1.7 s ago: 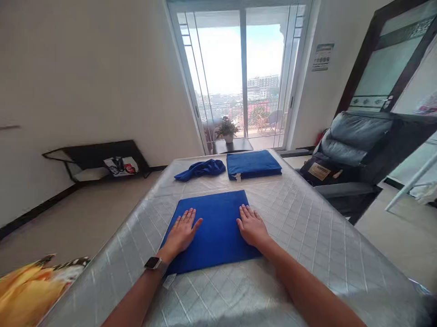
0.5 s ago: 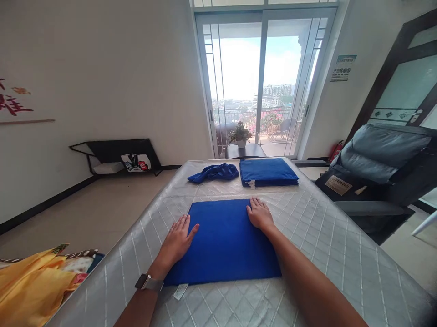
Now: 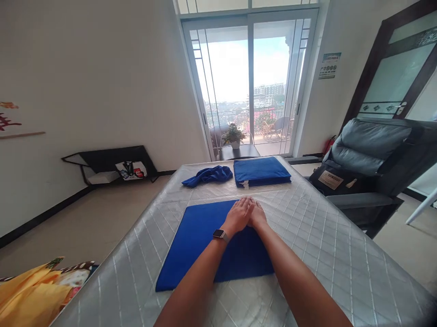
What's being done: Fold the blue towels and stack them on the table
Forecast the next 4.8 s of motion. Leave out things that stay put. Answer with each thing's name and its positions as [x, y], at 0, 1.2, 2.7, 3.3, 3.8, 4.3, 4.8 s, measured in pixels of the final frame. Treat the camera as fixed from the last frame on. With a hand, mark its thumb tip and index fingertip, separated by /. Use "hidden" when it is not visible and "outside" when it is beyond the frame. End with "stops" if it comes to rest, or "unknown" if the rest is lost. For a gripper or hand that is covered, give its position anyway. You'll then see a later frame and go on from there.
left hand: [253, 208]/[251, 199] [201, 212]/[194, 205] [199, 223]/[190, 215] [187, 220]/[179, 214] [250, 229]/[247, 218] [188, 240]/[181, 227] [189, 242]/[184, 228]

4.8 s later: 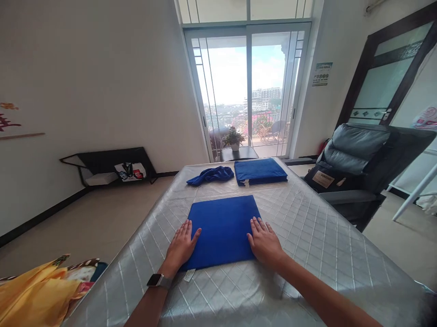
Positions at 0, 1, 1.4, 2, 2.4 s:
left hand: [199, 233]/[192, 222] [223, 252]/[219, 233] [197, 260]/[188, 241] [197, 261]/[191, 243] [243, 271]/[245, 258]
right hand: [248, 234]/[251, 220] [249, 241]/[253, 225] [249, 240]/[252, 225] [266, 257]/[258, 247] [268, 257]/[261, 253]

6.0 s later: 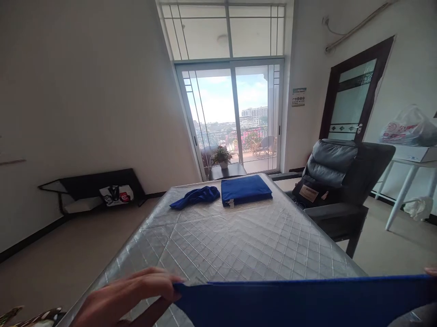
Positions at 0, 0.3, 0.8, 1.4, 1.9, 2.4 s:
blue towel: hidden hidden hidden [249, 211] [241, 178] [243, 184]

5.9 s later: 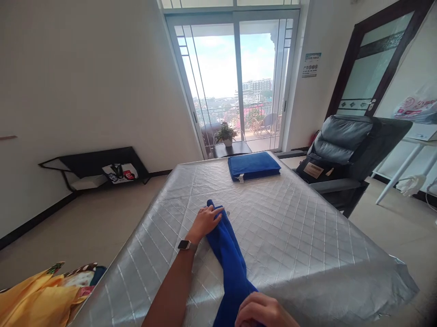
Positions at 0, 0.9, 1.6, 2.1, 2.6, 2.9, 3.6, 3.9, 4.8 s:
blue towel: [231, 259] [235, 285] hidden hidden [239, 257] [221, 191] [229, 215] [231, 222] [233, 226]
left hand: [219, 215]/[224, 208] [221, 227]/[230, 227] unknown
right hand: [242, 310]/[236, 311] [235, 256]/[236, 252] unknown

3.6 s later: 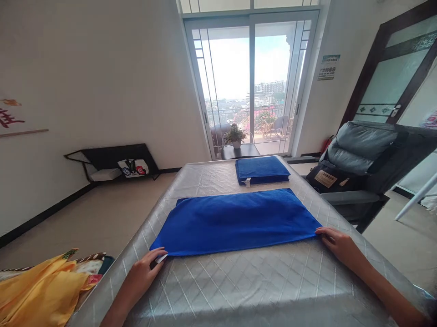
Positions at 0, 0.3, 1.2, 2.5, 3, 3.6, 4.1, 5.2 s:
blue towel: [234, 221] [235, 228] [237, 233] stops
left hand: [165, 259]/[169, 254] [158, 273]/[164, 265] [236, 209]/[237, 202] [181, 212]/[177, 205] [237, 211]/[237, 203] [182, 218]/[184, 210] [214, 210]/[214, 203] [232, 249]/[230, 230]
right hand: [320, 236]/[315, 234] [330, 248]/[323, 244] [235, 210]/[235, 202] [288, 200]/[289, 193] [238, 209]/[239, 201] [293, 202]/[295, 196] [262, 209]/[261, 199] [252, 241]/[252, 225]

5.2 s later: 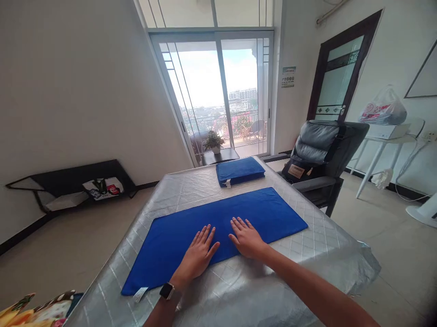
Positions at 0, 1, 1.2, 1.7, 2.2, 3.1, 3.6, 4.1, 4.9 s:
right hand: [232, 234]/[232, 221] [264, 216]/[264, 206] [225, 208]/[225, 201] [234, 202]/[235, 196] [267, 194]/[270, 188] [216, 207]/[217, 199] [256, 197]/[258, 190] unknown

